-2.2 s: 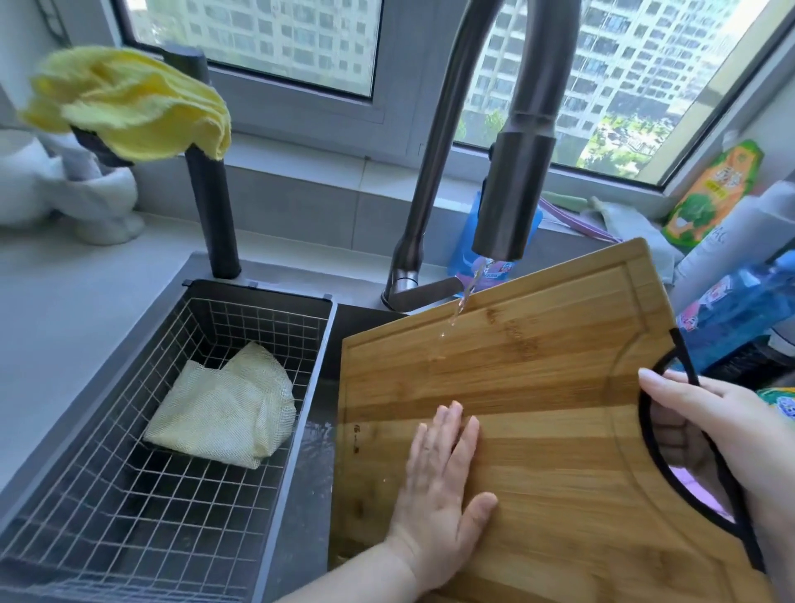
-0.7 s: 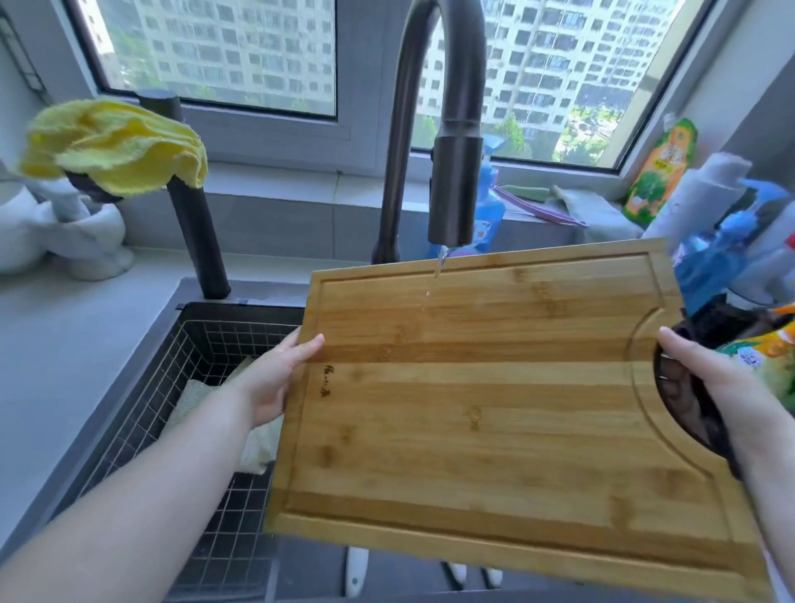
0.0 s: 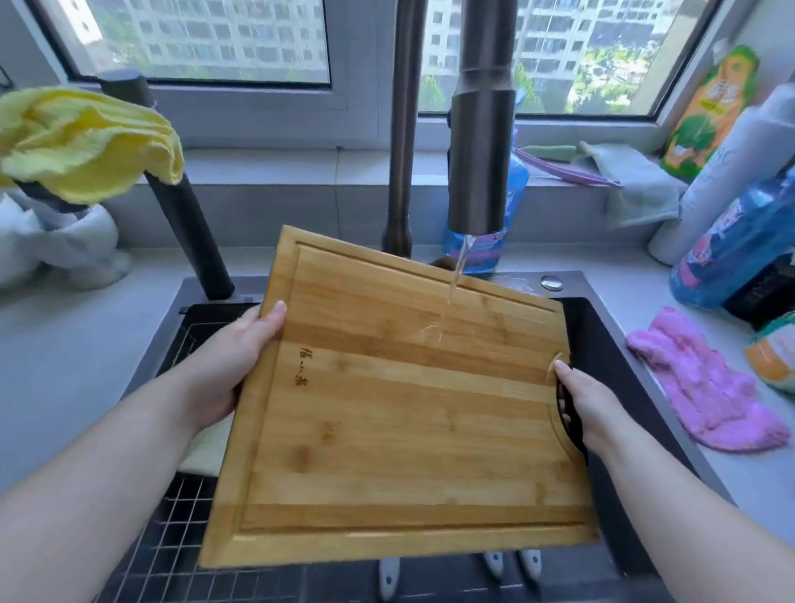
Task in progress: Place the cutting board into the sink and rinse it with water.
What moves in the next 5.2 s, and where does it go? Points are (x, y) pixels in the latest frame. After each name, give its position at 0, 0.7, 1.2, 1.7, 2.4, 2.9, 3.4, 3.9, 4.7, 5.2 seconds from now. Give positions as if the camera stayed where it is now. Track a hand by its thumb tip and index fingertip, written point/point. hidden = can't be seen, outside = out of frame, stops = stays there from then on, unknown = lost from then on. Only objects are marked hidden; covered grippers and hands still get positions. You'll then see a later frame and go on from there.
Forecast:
bamboo cutting board with black handle: (410, 404) (414, 426) (413, 430) (420, 432) (398, 432) (381, 422) (354, 421) (334, 425) (353, 417) (358, 415)
left hand: (294, 300)/(312, 307) (335, 322)/(353, 339) (339, 332)/(359, 353) (342, 347)/(363, 354) (311, 361)/(332, 364) (296, 346)/(320, 356) (275, 343)/(297, 352) (248, 348)/(270, 359) (247, 349)/(269, 356) (253, 365)/(275, 361)
right hand: (551, 363)/(552, 380) (482, 342)/(500, 330) (429, 351)/(437, 321) (483, 392)/(497, 369) (413, 408)/(426, 360) (401, 403)/(413, 360) (357, 411)/(376, 367) (303, 422)/(318, 368) (402, 433)/(431, 389) (398, 376)/(417, 344)

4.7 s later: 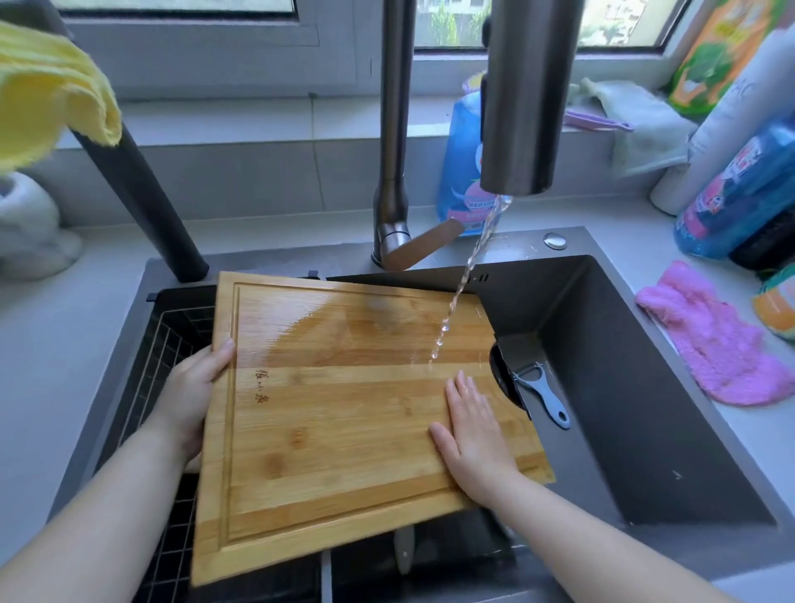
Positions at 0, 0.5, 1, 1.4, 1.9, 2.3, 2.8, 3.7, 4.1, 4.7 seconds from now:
bamboo cutting board with black handle: (360, 404) (365, 401) (377, 396) (383, 398) (399, 403) (454, 393) (505, 382) (399, 420) (402, 404) (399, 399)
left hand: (234, 340)/(260, 346) (243, 359)/(268, 351) (252, 357)/(271, 351) (255, 363)/(270, 354) (265, 366)/(278, 365) (305, 348)/(319, 338) (329, 428)/(337, 349) (228, 434)/(251, 414) (239, 424)/(242, 409) (235, 376)/(236, 373)
right hand: (415, 416)/(439, 365) (403, 354)/(420, 317) (369, 353)/(381, 315) (415, 413)/(422, 353) (540, 351)/(531, 371) (633, 356)/(607, 370) (669, 384)/(690, 392) (557, 394)/(548, 392) (549, 384)/(544, 375) (547, 383)/(544, 374)

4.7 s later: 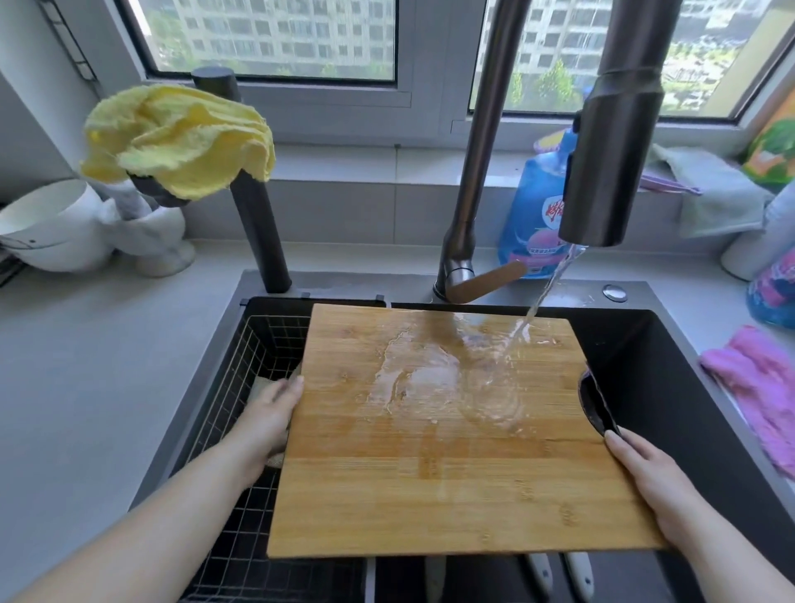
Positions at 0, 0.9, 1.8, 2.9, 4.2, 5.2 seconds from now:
bamboo cutting board with black handle: (450, 423) (430, 437) (442, 450) (449, 440) (503, 432) (651, 452)
left hand: (310, 377)/(307, 376) (348, 400)/(344, 403) (325, 407)/(338, 417) (346, 415)/(345, 413) (357, 378)/(359, 391) (547, 363)/(527, 332)
right hand: (599, 429)/(595, 422) (482, 341)/(503, 321) (493, 467)/(514, 406) (520, 353)/(520, 323) (664, 405)/(650, 406) (772, 392)/(756, 372)

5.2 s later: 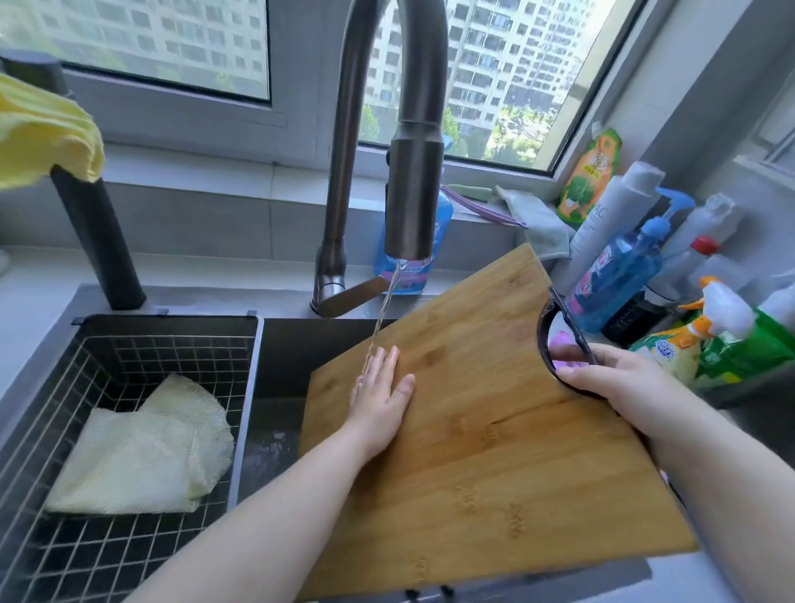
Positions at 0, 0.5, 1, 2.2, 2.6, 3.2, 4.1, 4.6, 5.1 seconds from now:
bamboo cutting board with black handle: (478, 435) (459, 422) (470, 421) hidden hidden hidden (336, 466) (333, 475) (311, 471)
left hand: (405, 368)/(391, 341) (416, 380)/(399, 349) (397, 433)/(376, 398) unknown
right hand: (546, 374)/(533, 359) (522, 362)/(510, 346) (543, 377)/(531, 353) unknown

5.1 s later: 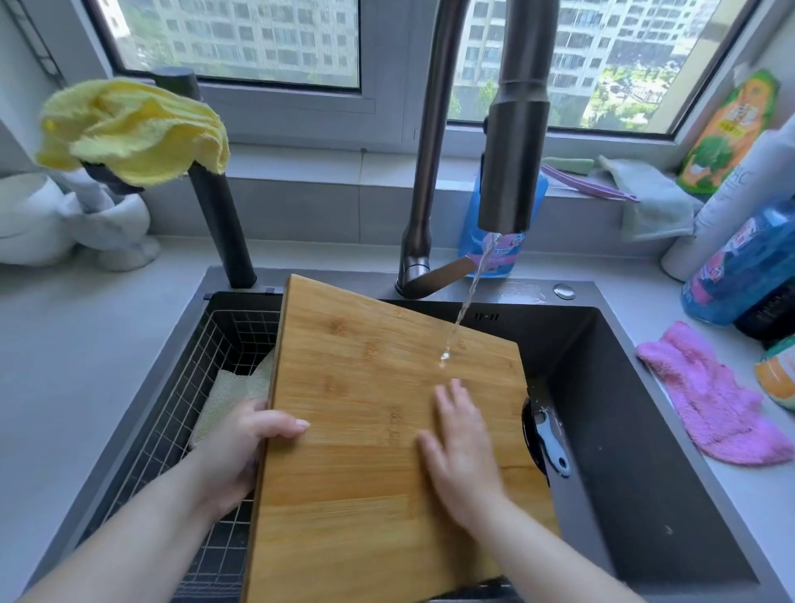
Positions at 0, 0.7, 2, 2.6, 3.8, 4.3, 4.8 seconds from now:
bamboo cutting board with black handle: (397, 441) (395, 443) (357, 433) (347, 425) outside (78, 392) (118, 437)
left hand: (315, 449)/(330, 415) (309, 452)/(334, 417) (199, 412)/(203, 429) (200, 421)/(198, 424) outside outside outside
right hand: (423, 412)/(451, 368) (445, 349)/(460, 327) (528, 443)/(523, 441) (456, 395)/(461, 429) unknown

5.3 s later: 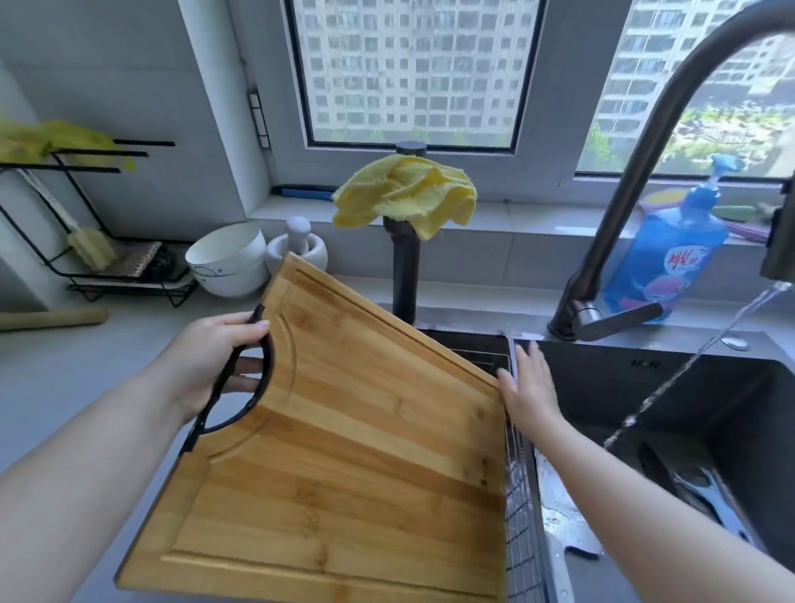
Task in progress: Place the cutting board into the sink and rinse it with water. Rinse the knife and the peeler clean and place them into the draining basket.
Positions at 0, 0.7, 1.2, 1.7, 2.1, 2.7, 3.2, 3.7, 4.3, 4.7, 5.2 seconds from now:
bamboo cutting board with black handle: (342, 454) (346, 437) (347, 437) (340, 432) stops
steel cleaver with white handle: (565, 520) (565, 520) (565, 520) (565, 520) (565, 520) (563, 508) (566, 515) (667, 463) (644, 435) (643, 448) (638, 434)
left hand: (272, 325)/(295, 329) (281, 327)/(292, 328) (277, 331)/(289, 339) (401, 410)/(418, 396) (580, 481)/(565, 433) (562, 499)/(546, 466) (560, 490)/(540, 452) (666, 574)/(662, 498) (636, 458)/(639, 390) (617, 442)/(613, 381) (665, 510)/(660, 427)
right hand: (499, 366)/(514, 341) (509, 423)/(497, 414) (508, 421)/(494, 409) (567, 479)/(555, 476) (579, 533)/(574, 531) (551, 552)/(557, 550) (594, 554)/(587, 531) (743, 530)/(751, 523) (721, 492)/(698, 464) (726, 501)/(700, 476) (717, 501)/(696, 474)

